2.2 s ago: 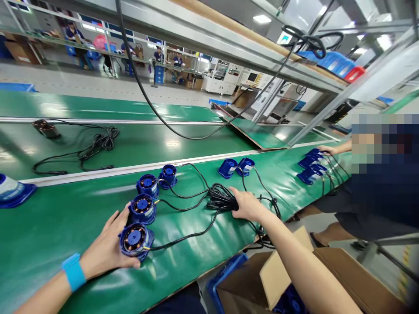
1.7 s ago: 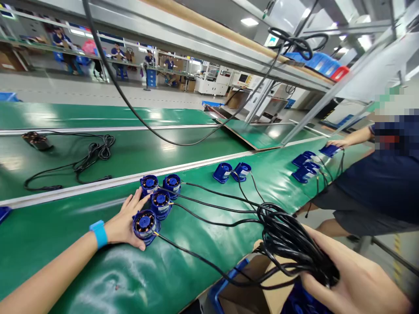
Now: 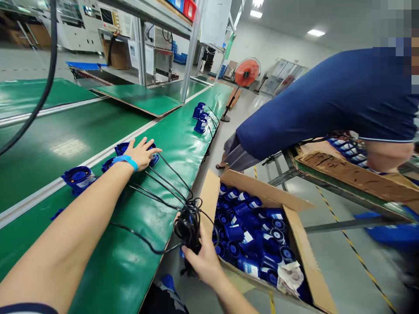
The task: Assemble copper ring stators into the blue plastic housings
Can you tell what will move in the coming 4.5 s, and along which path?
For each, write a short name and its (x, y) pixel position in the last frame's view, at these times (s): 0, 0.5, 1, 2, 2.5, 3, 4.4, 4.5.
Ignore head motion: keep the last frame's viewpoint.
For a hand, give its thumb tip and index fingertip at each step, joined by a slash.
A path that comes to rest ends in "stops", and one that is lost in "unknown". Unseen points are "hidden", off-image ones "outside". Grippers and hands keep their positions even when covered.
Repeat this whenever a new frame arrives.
blue housing with stator: (58, 215) (58, 215) (58, 215) (114, 202) (157, 161) (162, 151) stops
blue housing with stator: hidden (113, 197) (113, 197) (127, 181) (159, 148) (164, 136) hidden hidden
blue housing with stator: (79, 179) (79, 179) (79, 179) (102, 170) (142, 140) (151, 134) hidden hidden
blue housing with stator: (109, 166) (109, 166) (109, 166) (131, 163) (158, 134) (165, 127) hidden hidden
blue housing with stator: (122, 150) (119, 148) (119, 145) (137, 148) (153, 125) (159, 121) hidden hidden
blue housing with stator: (151, 156) (148, 153) (150, 151) (152, 156) (171, 129) stops
large bundle of black cables: (190, 225) (185, 223) (181, 229) (189, 203) (204, 166) (204, 161) stops
pair of coiled black cables: outside outside outside outside outside outside (64, 158) (71, 161)
left hand: (153, 154)/(160, 150) (155, 159)/(158, 148) (158, 157)/(159, 147) (111, 216)/(122, 174) (159, 171)/(160, 141) (117, 163)/(111, 149) unknown
right hand: (183, 245)/(192, 214) (180, 238)/(164, 231) (177, 243)/(169, 243) (187, 207)/(190, 182) (208, 156)/(206, 141) (182, 152)/(178, 143) (91, 154)/(96, 147) (96, 155)/(103, 146)

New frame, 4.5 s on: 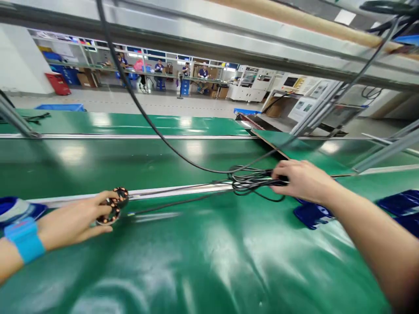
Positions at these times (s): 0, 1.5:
copper ring stator: (108, 212) (50, 309)
copper ring stator: (120, 197) (93, 264)
pair of coiled black cables: (254, 182) (200, 264)
left hand: (110, 237)/(108, 232) (85, 305)/(97, 291)
right hand: (267, 186)/(273, 181) (114, 267)/(116, 259)

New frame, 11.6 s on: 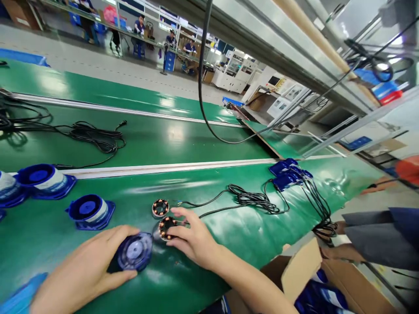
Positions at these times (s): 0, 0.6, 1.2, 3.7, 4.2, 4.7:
copper ring stator: (168, 229) (169, 251) (171, 262) (166, 241) (238, 184) (265, 166)
copper ring stator: (160, 208) (160, 208) (160, 208) (170, 206) (243, 173) (272, 159)
blue plastic housing: (134, 253) (161, 255) (164, 259) (162, 243) (234, 187) (260, 171)
blue plastic housing: (90, 212) (90, 212) (90, 212) (166, 210) (238, 176) (266, 162)
pair of coiled black cables: (254, 200) (254, 200) (254, 200) (257, 208) (359, 243) (313, 206)
left hand: (133, 266)/(139, 234) (171, 268)/(171, 231) (107, 233)/(90, 186) (163, 246)/(155, 211) (245, 199)/(239, 168) (252, 206)/(245, 179)
right hand: (169, 243)/(166, 234) (171, 271)/(171, 233) (166, 289)/(168, 252) (261, 221)/(254, 205) (338, 219)/(341, 226) (302, 210)/(312, 207)

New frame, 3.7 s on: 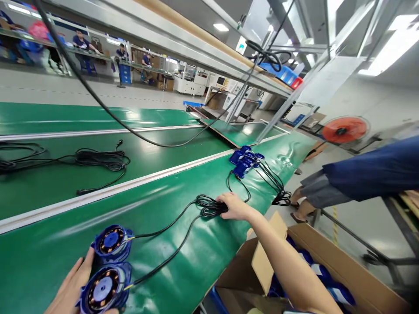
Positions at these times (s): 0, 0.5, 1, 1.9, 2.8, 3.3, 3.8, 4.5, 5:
copper ring stator: (103, 290) (199, 186) (221, 161) (221, 161) hidden hidden hidden hidden hidden
copper ring stator: (111, 240) (203, 173) (226, 153) (226, 153) hidden hidden hidden hidden hidden
blue plastic housing: (106, 292) (198, 189) (219, 166) (219, 166) (219, 166) hidden hidden hidden hidden
blue plastic housing: (113, 245) (201, 177) (224, 157) (224, 157) (224, 157) hidden hidden hidden hidden
pair of coiled black cables: (211, 207) (297, 209) (265, 186) hidden hidden hidden hidden hidden hidden
pair of copper ring stators: outside outside outside outside (33, 157) (25, 210) outside outside outside
pair of coiled black cables: (101, 160) (101, 160) (101, 160) (101, 160) (143, 156) (168, 178) (208, 211) (205, 216) (205, 216)
pair of coiled black cables: (63, 148) (63, 148) (63, 148) (63, 148) (63, 148) (63, 148) (63, 148) (78, 155) (96, 152)
left hand: (109, 295)/(89, 254) (205, 199)/(196, 170) (212, 205)/(204, 179) (191, 251)/(191, 209) (43, 169)/(31, 156) (23, 233)/(31, 206) outside/(48, 312) outside/(58, 303) outside/(24, 297)
right hand: (223, 217)/(216, 202) (281, 192)/(286, 197) (259, 192)/(267, 187) unknown

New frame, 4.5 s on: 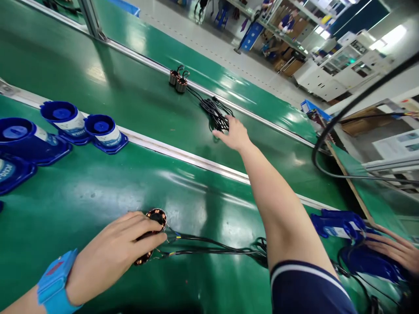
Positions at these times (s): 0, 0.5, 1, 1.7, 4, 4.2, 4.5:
pair of copper ring stators: (149, 234) (150, 229) (145, 235) (146, 239) (173, 197) (170, 196) (171, 200)
pair of copper ring stators: (178, 81) (178, 81) (187, 86) hidden hidden hidden (185, 175)
pair of coiled black cables: (217, 113) (218, 114) (246, 94) outside hidden hidden hidden
left hand: (146, 239)/(166, 240) (137, 228)/(157, 220) (134, 216)/(146, 206) (146, 208)/(152, 197) (175, 211)/(169, 204) (167, 210)/(162, 208) (173, 214)/(165, 206)
right hand: (214, 132)/(226, 116) (214, 125)/(231, 116) (246, 98)/(243, 100) (389, 76)/(388, 80) unknown

